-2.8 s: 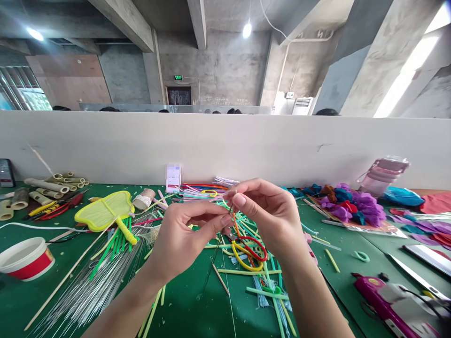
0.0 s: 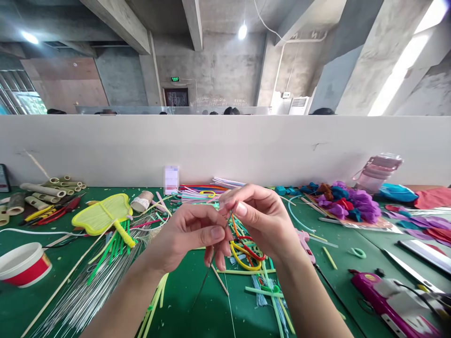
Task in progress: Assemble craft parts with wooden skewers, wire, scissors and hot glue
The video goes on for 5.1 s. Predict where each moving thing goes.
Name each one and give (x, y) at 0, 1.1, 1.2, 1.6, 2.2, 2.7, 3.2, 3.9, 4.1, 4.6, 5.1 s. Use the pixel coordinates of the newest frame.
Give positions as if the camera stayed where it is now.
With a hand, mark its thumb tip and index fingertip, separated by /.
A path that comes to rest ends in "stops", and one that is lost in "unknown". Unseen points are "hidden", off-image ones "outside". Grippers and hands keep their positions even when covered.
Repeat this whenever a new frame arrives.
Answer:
bunch of thin metal wires: (215, 252) (214, 254) (214, 254) (215, 255) (212, 250) (209, 251) (212, 249) (310, 190) (314, 189) (290, 186) (235, 211)
left hand: (225, 230)/(228, 237) (229, 229)/(234, 235) (230, 230)/(235, 236) (232, 231)/(241, 236) (226, 221)/(233, 227) (228, 217)/(234, 223) (236, 227)/(236, 233) (225, 242)/(221, 249) (210, 246)/(204, 253) (191, 211)/(178, 217) (208, 213)/(201, 222)
right hand: (233, 206)/(233, 206) (238, 192)/(225, 197) (236, 195)/(227, 197) (237, 202)/(238, 205) (234, 186)/(221, 193) (231, 185)/(224, 196) (255, 172)/(253, 177) (369, 153)/(367, 153) (373, 154)/(373, 153) (310, 157)/(309, 158) (246, 175)/(240, 179)

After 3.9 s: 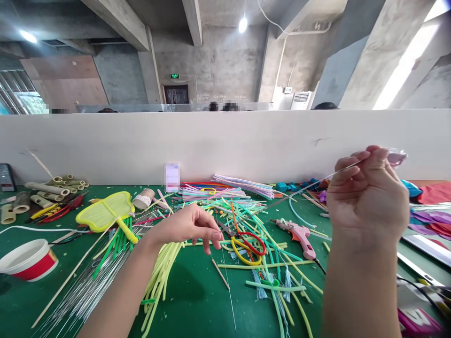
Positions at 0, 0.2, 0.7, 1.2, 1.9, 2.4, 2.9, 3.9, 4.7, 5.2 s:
bunch of thin metal wires: (310, 185) (314, 184) (289, 181) (234, 207) (213, 208) (206, 216) (197, 212) (199, 221) stops
single thin metal wire: (229, 286) (229, 286) (229, 286) (229, 286) (229, 286) (228, 279) (229, 210) hidden hidden hidden
left hand: (225, 237)/(221, 244) (210, 240)/(205, 248) (192, 207)/(179, 214) (208, 209)/(202, 218) (219, 197)/(222, 197) (215, 195)/(217, 193) (206, 188)/(206, 183) (192, 176)/(193, 180) (187, 175)/(187, 180) (187, 176)/(186, 180)
right hand: (370, 146)/(369, 146) (375, 147)/(374, 147) (310, 151)/(309, 153) (245, 171)/(239, 174) (223, 180)/(216, 186) (213, 223)/(217, 218) (229, 187)/(227, 184) (197, 211)/(192, 202) (193, 214)/(188, 200) (194, 213)/(187, 200)

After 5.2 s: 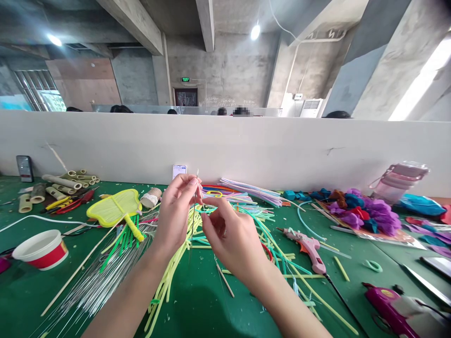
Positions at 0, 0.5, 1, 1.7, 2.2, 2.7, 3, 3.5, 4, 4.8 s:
bunch of thin metal wires: (206, 223) (211, 223) (224, 221) (211, 218) (199, 222) (203, 221) (198, 220) (197, 221) (198, 221) (202, 234)
left hand: (201, 178)/(199, 183) (203, 179)/(207, 183) (198, 188)/(204, 174) (202, 179)/(204, 174) (203, 185)/(203, 181) (202, 184)/(203, 183) (202, 183)/(202, 186) (204, 188)/(203, 186) (201, 188)/(198, 188) (200, 184)/(197, 185)
right hand: (205, 217)/(199, 203) (209, 216)/(208, 212) (220, 206)/(221, 207) (208, 207)/(209, 212) (207, 209)/(207, 212) (208, 210)/(207, 212) (204, 212)/(204, 215) (203, 211)/(198, 205) (203, 213)/(190, 211) (201, 212)/(202, 216)

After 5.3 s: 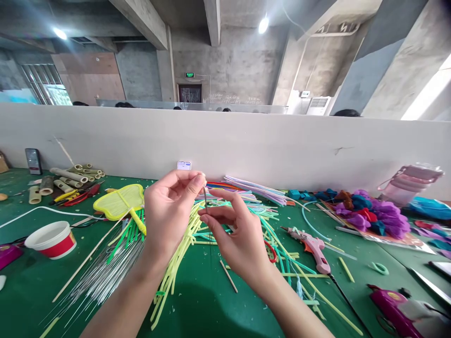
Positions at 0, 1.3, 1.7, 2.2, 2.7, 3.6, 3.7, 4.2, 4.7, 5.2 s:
bunch of thin metal wires: (209, 227) (206, 228) (195, 220) (195, 218) (199, 232) (205, 207) (205, 207) (202, 202) (207, 212) (208, 216)
left hand: (205, 174)/(203, 175) (185, 164)/(180, 165) (182, 162)/(177, 163) (187, 164)/(183, 166) (184, 162)/(179, 165) (186, 165)/(183, 165) (187, 166)/(184, 166) (178, 160)/(174, 161) (192, 167)/(188, 167) (204, 174)/(201, 175)
right hand: (206, 218)/(207, 195) (198, 220)/(194, 228) (204, 212)/(182, 231) (182, 238)/(188, 227) (189, 233)/(183, 205) (221, 194)/(204, 198) (218, 195)/(201, 203) (203, 213)/(199, 209) (219, 210)/(218, 216) (212, 215)/(210, 221)

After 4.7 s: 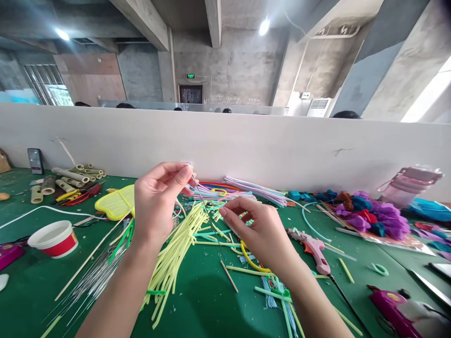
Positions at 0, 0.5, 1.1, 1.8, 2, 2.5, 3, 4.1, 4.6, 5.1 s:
bunch of thin metal wires: (209, 212) (210, 216) (212, 217) (212, 232) (213, 232) (205, 222) (208, 216) (234, 241) (247, 228) (224, 219)
left hand: (194, 168)/(191, 168) (206, 175)/(204, 176) (206, 178)/(204, 181) (205, 174)/(202, 176) (203, 173)/(199, 173) (201, 171)/(195, 171) (200, 171)/(196, 171) (111, 160)/(113, 169) (196, 173)/(202, 174) (211, 174)/(211, 176)
right hand: (221, 210)/(220, 217) (214, 215)/(212, 221) (218, 215)/(206, 214) (209, 217)/(204, 211) (208, 216)/(211, 217) (205, 224)/(207, 200) (209, 224)/(199, 199) (242, 269)/(227, 273) (248, 271)/(242, 271) (232, 236)/(227, 232)

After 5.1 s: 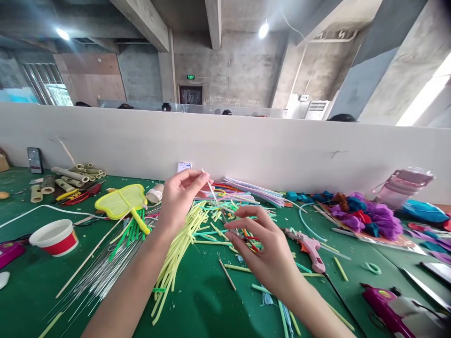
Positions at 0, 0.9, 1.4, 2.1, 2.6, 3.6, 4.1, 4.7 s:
bunch of thin metal wires: (223, 218) (210, 213) (210, 207) (208, 213) (208, 216) (210, 227) (211, 227) (204, 220)
left hand: (210, 174)/(210, 177) (198, 167)/(198, 169) (197, 168)/(197, 170) (195, 166)/(194, 168) (194, 167)/(193, 169) (178, 163)/(178, 164) (174, 161)/(172, 161) (174, 159)/(172, 160)
right hand: (230, 233)/(226, 230) (205, 209)/(205, 211) (214, 208)/(204, 198) (211, 208)/(204, 205) (206, 216)/(197, 209) (202, 212)/(196, 201) (208, 205)/(187, 220) (194, 222)/(203, 247)

